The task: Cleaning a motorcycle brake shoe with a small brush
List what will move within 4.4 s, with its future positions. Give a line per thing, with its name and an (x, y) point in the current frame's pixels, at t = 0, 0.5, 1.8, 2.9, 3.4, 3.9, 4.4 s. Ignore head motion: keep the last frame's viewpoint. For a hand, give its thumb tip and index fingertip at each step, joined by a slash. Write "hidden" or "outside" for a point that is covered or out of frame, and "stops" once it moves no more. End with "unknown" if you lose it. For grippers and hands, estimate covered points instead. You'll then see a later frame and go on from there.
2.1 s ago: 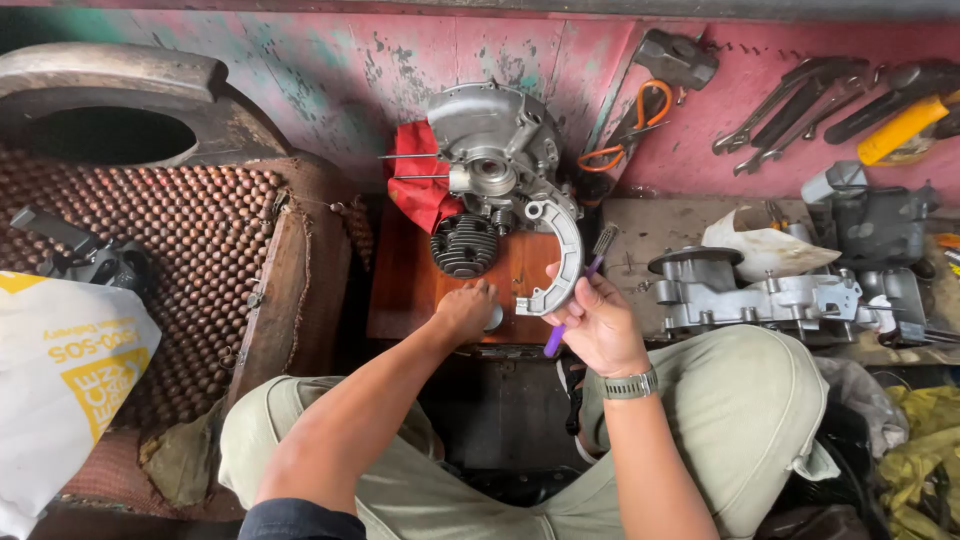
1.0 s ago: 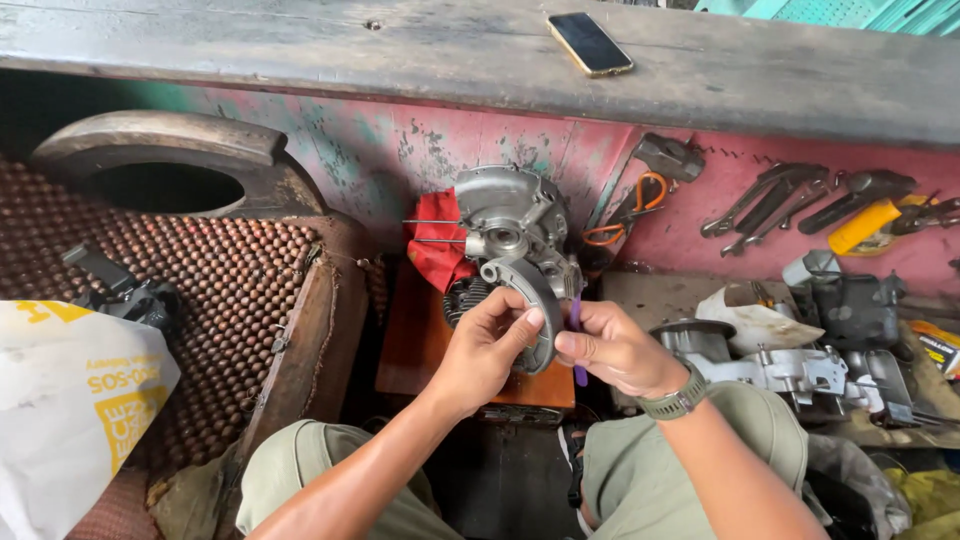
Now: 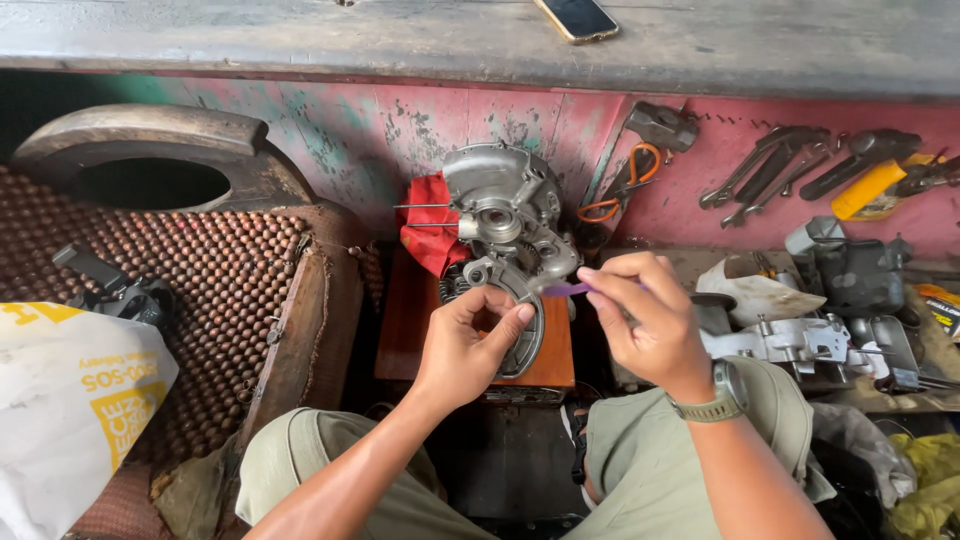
curved grey metal brake shoe: (523, 305) (512, 306) (541, 333) stops
left hand: (527, 310)/(517, 314) (527, 310)/(514, 318) (541, 356)/(529, 355) (538, 333)/(540, 329) (540, 334)/(540, 334) stops
right hand: (593, 288)/(581, 275) (587, 288)/(582, 285) (609, 281)/(586, 279) (590, 287)/(577, 286) (593, 292)/(578, 289) (598, 282)/(584, 279) (588, 294)/(574, 293)

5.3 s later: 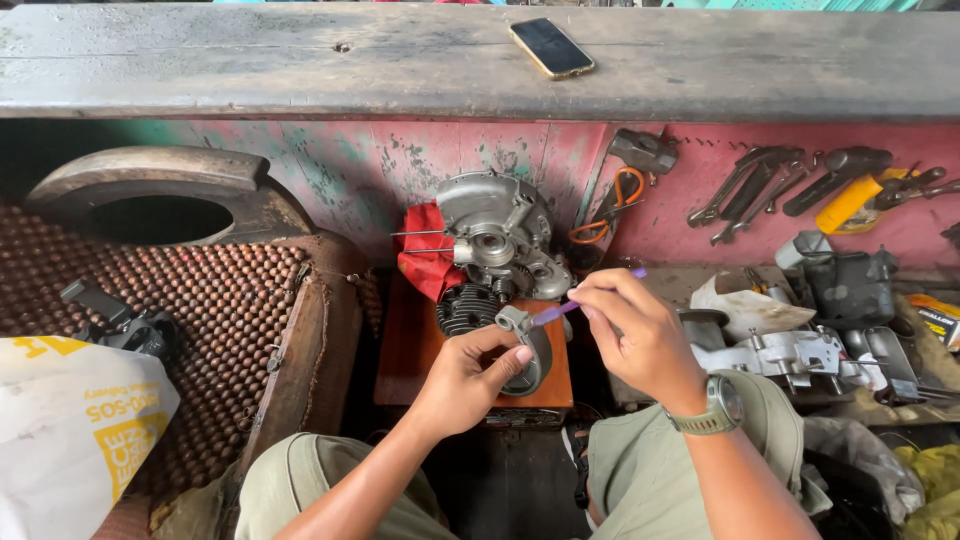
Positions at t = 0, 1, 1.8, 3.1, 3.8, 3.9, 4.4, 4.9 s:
small purple-handled brush: (585, 299) (580, 298) (568, 312) (581, 302) (589, 299) (578, 318) (582, 307) (582, 310)
right hand: (586, 303)/(572, 300) (580, 302)/(566, 298) (570, 315)/(555, 313) (582, 309)/(570, 299) (586, 303)/(577, 299) (574, 324)/(563, 319) (582, 312)/(573, 308) (581, 313)/(572, 311)

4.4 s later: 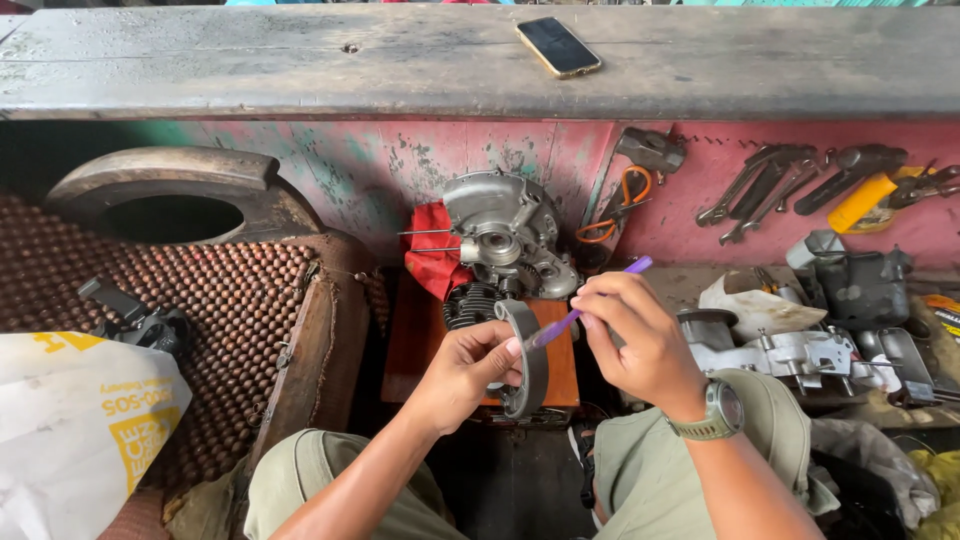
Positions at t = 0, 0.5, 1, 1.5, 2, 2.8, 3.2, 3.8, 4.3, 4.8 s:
curved grey metal brake shoe: (533, 355) (532, 352) (531, 354) (529, 354) (529, 354) (530, 346) (529, 345) (520, 338) (516, 336) (513, 334)
small purple-handled brush: (586, 306) (586, 309) (579, 316) (587, 308) (573, 327) (589, 301) (578, 314) (582, 310) (566, 333) (585, 312)
left hand: (522, 341)/(534, 344) (519, 338)/(532, 340) (518, 337)/(532, 339) (518, 335)/(532, 336) (516, 335)/(529, 336) (515, 337)/(527, 327) (513, 342)/(522, 322) (506, 332)/(517, 312) (506, 330)/(517, 308) (500, 323)/(510, 302)
right hand: (587, 311)/(578, 306) (585, 311)/(577, 309) (579, 318)/(566, 318) (589, 309)/(578, 309) (570, 328)/(557, 328) (589, 303)/(581, 302) (580, 318)/(566, 318) (582, 315)/(571, 313) (564, 333)/(551, 335) (587, 312)/(575, 313)

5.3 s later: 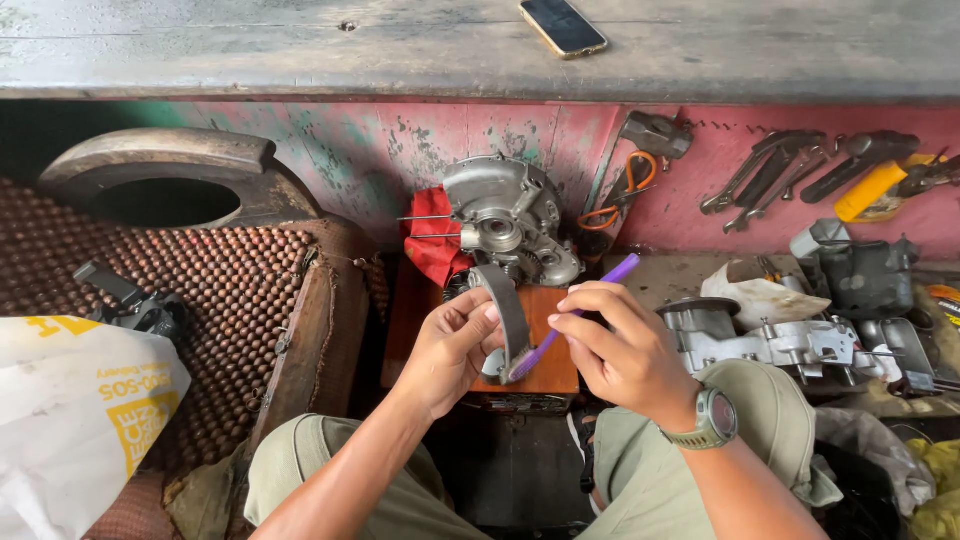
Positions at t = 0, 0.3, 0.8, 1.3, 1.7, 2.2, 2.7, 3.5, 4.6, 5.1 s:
curved grey metal brake shoe: (513, 320) (511, 318) (511, 319) (509, 317) (509, 316) (509, 314) (505, 314) (499, 311) (489, 303) (488, 304)
small purple-handled brush: (571, 320) (573, 311) (570, 319) (586, 301) (583, 303) (567, 319) (586, 303) (577, 312) (562, 325) (560, 326)
left hand: (500, 307)/(511, 288) (497, 308)/(508, 289) (498, 309)/(507, 290) (498, 308)/(509, 287) (499, 307)/(509, 286) (494, 309)/(502, 290) (491, 304)/(500, 284) (484, 300)/(494, 280) (471, 291)/(478, 274) (469, 291)/(477, 272)
right hand: (569, 323)/(554, 326) (574, 313)/(560, 313) (569, 320)/(556, 323) (586, 304)/(572, 301) (583, 308)/(571, 305) (568, 323)/(553, 325) (584, 305)/(570, 304) (578, 313)/(563, 316) (564, 319)/(554, 325) (560, 321)/(554, 329)

